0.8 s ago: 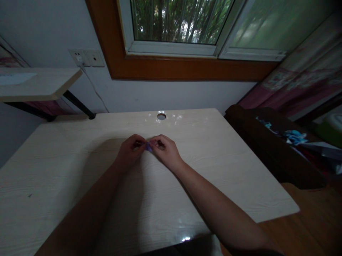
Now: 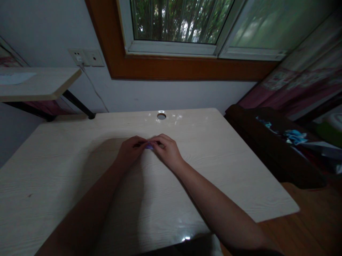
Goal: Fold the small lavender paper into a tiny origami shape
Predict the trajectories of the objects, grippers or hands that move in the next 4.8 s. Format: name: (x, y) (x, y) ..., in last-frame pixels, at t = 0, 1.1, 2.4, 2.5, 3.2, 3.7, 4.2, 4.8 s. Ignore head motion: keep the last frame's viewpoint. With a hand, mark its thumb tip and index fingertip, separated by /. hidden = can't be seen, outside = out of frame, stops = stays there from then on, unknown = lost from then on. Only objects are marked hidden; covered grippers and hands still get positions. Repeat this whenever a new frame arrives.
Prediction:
right hand: (152, 144)/(148, 143) (157, 140)/(155, 141) (155, 142)/(154, 143) (156, 140)/(154, 140) (155, 144)/(153, 145) (156, 143)/(157, 144) (155, 144)/(155, 145) (151, 147)/(148, 144)

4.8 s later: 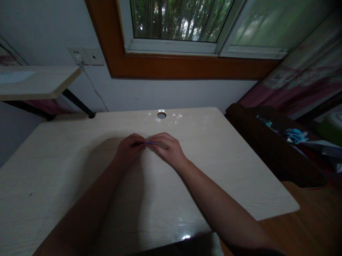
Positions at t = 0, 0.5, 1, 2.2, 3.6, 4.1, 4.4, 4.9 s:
left hand: (147, 145)/(146, 144) (147, 145)/(145, 144) (147, 145)/(146, 143) (146, 144)/(147, 144) (148, 145)/(145, 140) (150, 146)/(148, 146) (149, 145)/(149, 149) (151, 147)/(150, 150)
right hand: (152, 146)/(149, 143) (152, 147)/(148, 145) (152, 147)/(149, 144) (153, 147)/(150, 145) (151, 144)/(153, 136) (150, 144)/(150, 143) stops

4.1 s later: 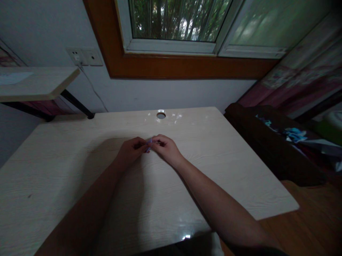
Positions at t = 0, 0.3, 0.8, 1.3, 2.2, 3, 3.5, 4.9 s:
left hand: (149, 146)/(148, 147) (148, 146)/(148, 149) (150, 148)/(150, 150) (148, 144)/(147, 148) (151, 148)/(148, 154) (146, 144)/(145, 154) (150, 146)/(147, 153) (150, 148)/(149, 153)

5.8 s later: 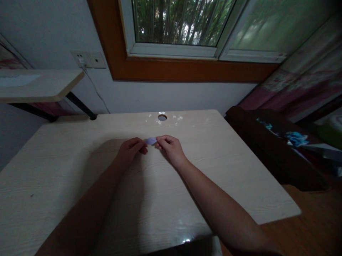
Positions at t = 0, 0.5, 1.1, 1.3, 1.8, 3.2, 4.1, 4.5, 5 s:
left hand: (144, 142)/(146, 147) (146, 142)/(146, 139) (147, 141)/(146, 144) (148, 143)/(147, 146) stops
right hand: (157, 138)/(156, 143) (155, 140)/(154, 143) (155, 141)/(153, 143) (152, 144)/(150, 144) (153, 141)/(153, 145) (153, 144)/(152, 145) (155, 142)/(154, 143) (154, 142)/(152, 143) (157, 139)/(156, 143)

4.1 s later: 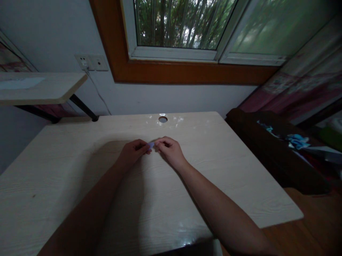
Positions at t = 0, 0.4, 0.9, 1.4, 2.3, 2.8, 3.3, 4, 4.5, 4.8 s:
left hand: (150, 147)/(148, 148) (150, 148)/(149, 150) (150, 147)/(149, 150) (150, 147)/(149, 151) (149, 147)/(149, 147) (153, 152)/(150, 146) (152, 150)/(149, 146) (144, 143)/(147, 143) stops
right hand: (156, 143)/(155, 145) (155, 144)/(153, 145) (158, 140)/(156, 145) (159, 139)/(159, 144) (161, 138)/(159, 141) (159, 139)/(157, 142) (158, 141)/(156, 143) (158, 142)/(155, 143) (156, 148)/(154, 147) (154, 154)/(151, 147)

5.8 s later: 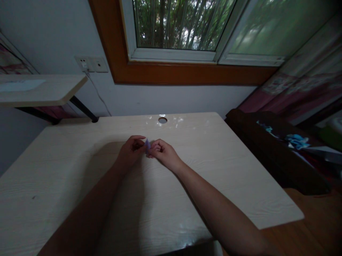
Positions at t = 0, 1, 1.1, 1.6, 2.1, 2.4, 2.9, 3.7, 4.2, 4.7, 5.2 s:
left hand: (146, 147)/(144, 139) (151, 152)/(147, 142) (152, 153)/(148, 141) (151, 151)/(148, 140) (150, 149)/(146, 140) (149, 148)/(146, 139) stops
right hand: (149, 151)/(152, 149) (151, 147)/(151, 149) (152, 146)/(152, 149) (155, 143)/(154, 147) (156, 142)/(156, 147) (158, 141)/(156, 146) stops

